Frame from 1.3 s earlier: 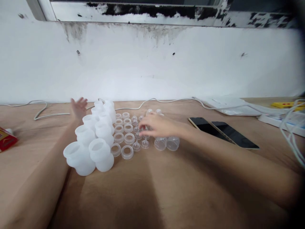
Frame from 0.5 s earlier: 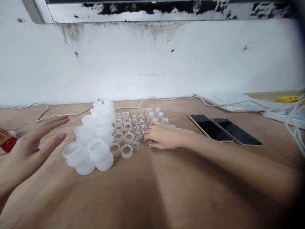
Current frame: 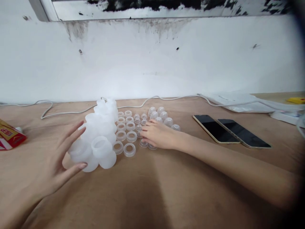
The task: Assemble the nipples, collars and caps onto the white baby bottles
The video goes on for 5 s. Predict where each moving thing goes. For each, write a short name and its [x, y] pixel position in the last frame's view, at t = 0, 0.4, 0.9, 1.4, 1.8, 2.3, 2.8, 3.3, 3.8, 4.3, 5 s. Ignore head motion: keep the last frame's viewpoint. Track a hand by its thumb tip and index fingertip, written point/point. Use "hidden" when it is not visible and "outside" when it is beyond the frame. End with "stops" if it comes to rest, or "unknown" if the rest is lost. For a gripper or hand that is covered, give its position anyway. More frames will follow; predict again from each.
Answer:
translucent collar ring: [130, 150] [130, 150] [130, 150] [130, 150] [130, 150] [130, 150] [137, 157] [151, 155] [148, 149] [148, 149] [153, 156]
clear silicone nipple: [152, 146] [151, 147] [153, 145] [153, 145] [153, 145] [153, 145] [153, 145] [160, 159] [167, 144] [164, 143] [154, 156]
left hand: [87, 158]/[87, 128] [97, 153]/[95, 132] [98, 149]/[95, 129] [129, 194]/[144, 168] unknown
right hand: [142, 139]/[143, 138] [142, 141]/[144, 138] [122, 183]/[117, 171] [158, 185]/[143, 167] [167, 189]/[150, 167] [165, 183]/[150, 169] [154, 145]/[150, 142] [157, 162]/[154, 157] [163, 147]/[159, 137] [165, 146]/[163, 134] [157, 153]/[149, 150]

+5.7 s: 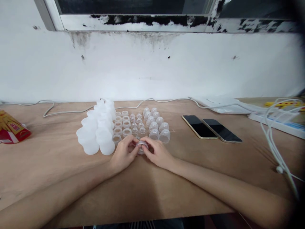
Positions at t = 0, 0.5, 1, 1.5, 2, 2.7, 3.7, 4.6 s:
left hand: [141, 145]/[140, 146] [141, 146]/[138, 147] [141, 145]/[140, 146] [141, 145]/[137, 145] [139, 149]/[136, 146] [137, 149]/[134, 147] [141, 146]/[138, 147] [140, 146]/[138, 148]

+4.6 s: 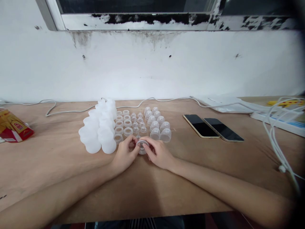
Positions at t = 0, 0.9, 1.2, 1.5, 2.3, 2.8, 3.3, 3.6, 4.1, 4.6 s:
white baby bottle: [107, 140] [107, 140] [109, 141] [127, 147] [128, 141] [129, 140] [132, 141] [131, 147] [133, 148] [134, 146]
translucent collar ring: [142, 146] [146, 140] [146, 141] [149, 136] [151, 139] [150, 132] [149, 136] [147, 141] [149, 144] [149, 143]
clear silicone nipple: [142, 146] [146, 141] [146, 141] [149, 137] [151, 139] [150, 132] [154, 136] [153, 141] [154, 144] [155, 143]
left hand: [141, 145]/[139, 147] [122, 144]/[116, 129] [112, 141]/[106, 126] [130, 150]/[127, 132] [135, 149]/[128, 145] [134, 147]/[130, 139] [134, 148]/[131, 137] [133, 147]/[134, 141] [136, 154]/[136, 140] [136, 153]/[136, 140]
right hand: [144, 145]/[138, 143] [145, 141]/[141, 135] [143, 143]/[142, 135] [146, 138]/[146, 131] [147, 137]/[145, 135] [157, 129]/[148, 126] [149, 143]/[147, 126] [152, 144]/[143, 138] [149, 145]/[145, 138] [148, 150]/[143, 139]

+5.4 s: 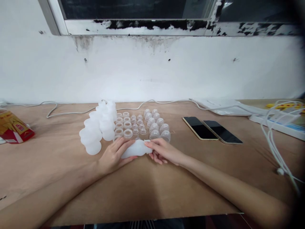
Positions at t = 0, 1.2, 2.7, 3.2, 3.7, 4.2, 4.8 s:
white baby bottle: [133, 149] [128, 139] [133, 148] [172, 105] [170, 108] stops
translucent collar ring: [149, 147] [141, 132] [147, 140] [184, 94] [172, 101] stops
clear silicone nipple: hidden [145, 130] [154, 137] [190, 89] [173, 97] stops
clear dome cap: [165, 136] [155, 128] [154, 137] [191, 89] [173, 96] stops
left hand: [134, 157]/[135, 141] [128, 144]/[127, 133] [135, 149]/[135, 143] [138, 151]/[136, 140] [141, 156]/[141, 151] [137, 164]/[144, 159] [135, 166]/[143, 164]
right hand: [145, 142]/[150, 155] [157, 130]/[153, 123] [151, 147]/[145, 134] [172, 108]/[176, 102] [166, 112]/[171, 108] [172, 111]/[178, 105] [140, 169]/[130, 149]

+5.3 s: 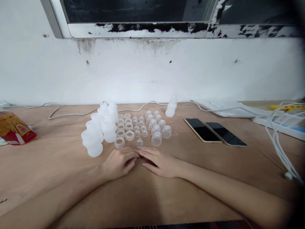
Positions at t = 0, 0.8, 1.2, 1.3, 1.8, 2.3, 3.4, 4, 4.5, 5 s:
translucent collar ring: [120, 142] [131, 148] [132, 148] [132, 146] [130, 142] [134, 147] [142, 147] stops
clear silicone nipple: [140, 142] [140, 143] [140, 146] [140, 149] [142, 145] [142, 144] [142, 146] stops
left hand: [134, 159]/[141, 159] [132, 152]/[137, 144] [134, 153]/[136, 142] [133, 150]/[133, 139] [132, 148]/[131, 135] [135, 153]/[135, 140] [142, 150]/[142, 140] [140, 147]/[141, 145] [138, 148]/[139, 148] [139, 148]/[140, 148]
right hand: [145, 165]/[135, 153] [141, 144]/[139, 131] [141, 145]/[139, 144] [142, 148]/[139, 146] [143, 149]/[138, 144] [145, 147]/[137, 141] [143, 145]/[142, 143] [142, 146]/[142, 147] [141, 147]/[140, 148] [142, 149]/[143, 148]

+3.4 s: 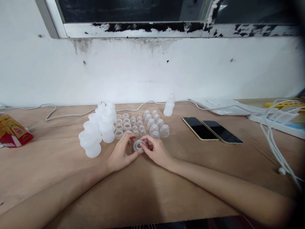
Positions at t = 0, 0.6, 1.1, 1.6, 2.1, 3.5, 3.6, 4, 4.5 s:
left hand: [140, 149]/[139, 140] [138, 147]/[138, 144] [136, 148]/[137, 148] [137, 147]/[138, 148] [136, 148]/[137, 148] [135, 148]/[133, 146] [134, 148]/[133, 147] [133, 147]/[133, 146] [136, 145]/[134, 147]

